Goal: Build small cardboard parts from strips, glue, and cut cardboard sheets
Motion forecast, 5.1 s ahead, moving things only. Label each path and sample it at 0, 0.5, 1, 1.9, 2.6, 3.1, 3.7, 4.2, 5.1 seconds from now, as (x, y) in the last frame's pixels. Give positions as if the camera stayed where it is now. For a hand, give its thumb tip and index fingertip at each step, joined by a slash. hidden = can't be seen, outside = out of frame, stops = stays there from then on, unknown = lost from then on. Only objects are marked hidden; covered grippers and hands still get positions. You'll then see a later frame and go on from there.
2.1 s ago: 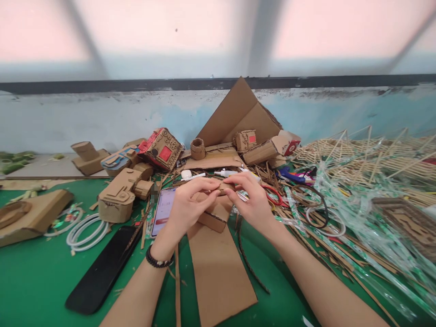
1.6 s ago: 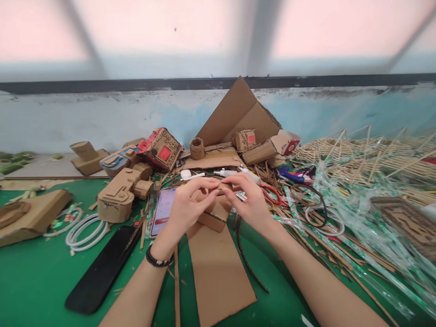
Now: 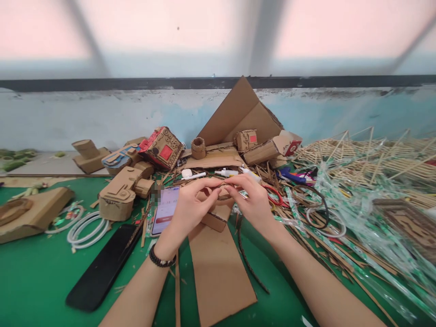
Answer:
small cardboard strip ring: (223, 193) (223, 194) (224, 194) (225, 194) (226, 195) (233, 186) (237, 190) (237, 189) (227, 193)

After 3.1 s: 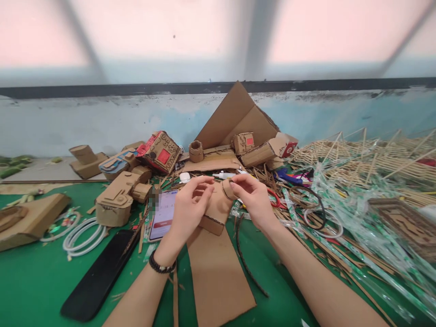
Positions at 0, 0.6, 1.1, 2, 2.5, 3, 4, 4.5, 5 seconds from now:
small cardboard strip ring: (230, 189) (234, 193) (234, 192) (224, 196) (224, 196) (224, 196) (223, 198) (222, 201) (206, 193)
left hand: (214, 187)/(214, 182) (221, 195)/(222, 186) (221, 196)/(226, 191) (220, 194)/(224, 188) (221, 195)/(226, 191) (221, 196)/(225, 193) (220, 195)/(223, 194) (217, 194)/(222, 189) (196, 175)/(195, 173)
right hand: (228, 184)/(230, 186) (226, 190)/(222, 193) (227, 190)/(224, 193) (229, 189)/(225, 189) (229, 189)/(226, 190) (229, 190)/(224, 190) (227, 191)/(223, 192) (224, 191)/(225, 191) (245, 173)/(240, 174)

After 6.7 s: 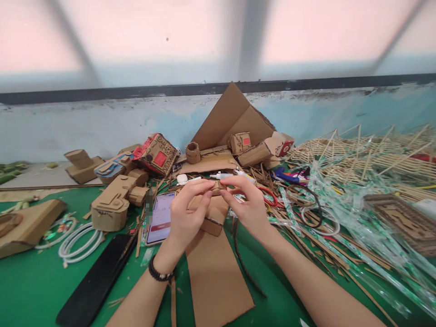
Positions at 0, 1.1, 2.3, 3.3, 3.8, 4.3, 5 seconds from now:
small cardboard strip ring: (216, 190) (215, 195) (214, 197) (215, 199) stops
left hand: (210, 194)/(214, 185) (209, 192)/(217, 188) (214, 191)/(215, 187) (215, 194)/(217, 191) (216, 194)/(217, 192) (209, 186)/(215, 181) (219, 196)/(213, 200)
right hand: (222, 191)/(220, 184) (220, 192)/(216, 189) (219, 193)/(215, 191) (221, 193)/(217, 193) (222, 193)/(219, 197) (225, 191)/(220, 196) (216, 195)/(218, 200)

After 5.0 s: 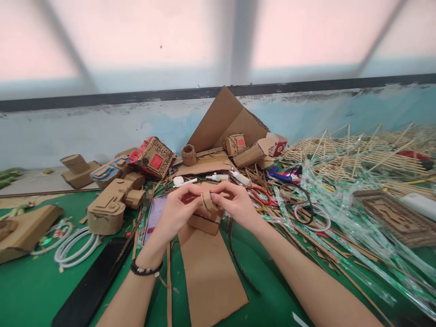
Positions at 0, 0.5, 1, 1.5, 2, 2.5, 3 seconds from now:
small cardboard strip ring: (208, 201) (201, 196) (203, 200) (202, 205) (203, 203) (205, 207) (188, 192)
left hand: (212, 195)/(206, 200) (210, 192)/(203, 197) (207, 196)/(206, 195) (209, 200)/(208, 199) (207, 197)/(205, 197) (211, 199)/(209, 200) (199, 187)/(198, 189)
right hand: (209, 195)/(211, 199) (211, 189)/(207, 195) (210, 196)/(208, 196) (213, 200)/(206, 204) (211, 199)/(207, 197) (215, 200)/(216, 210) (226, 186)/(232, 200)

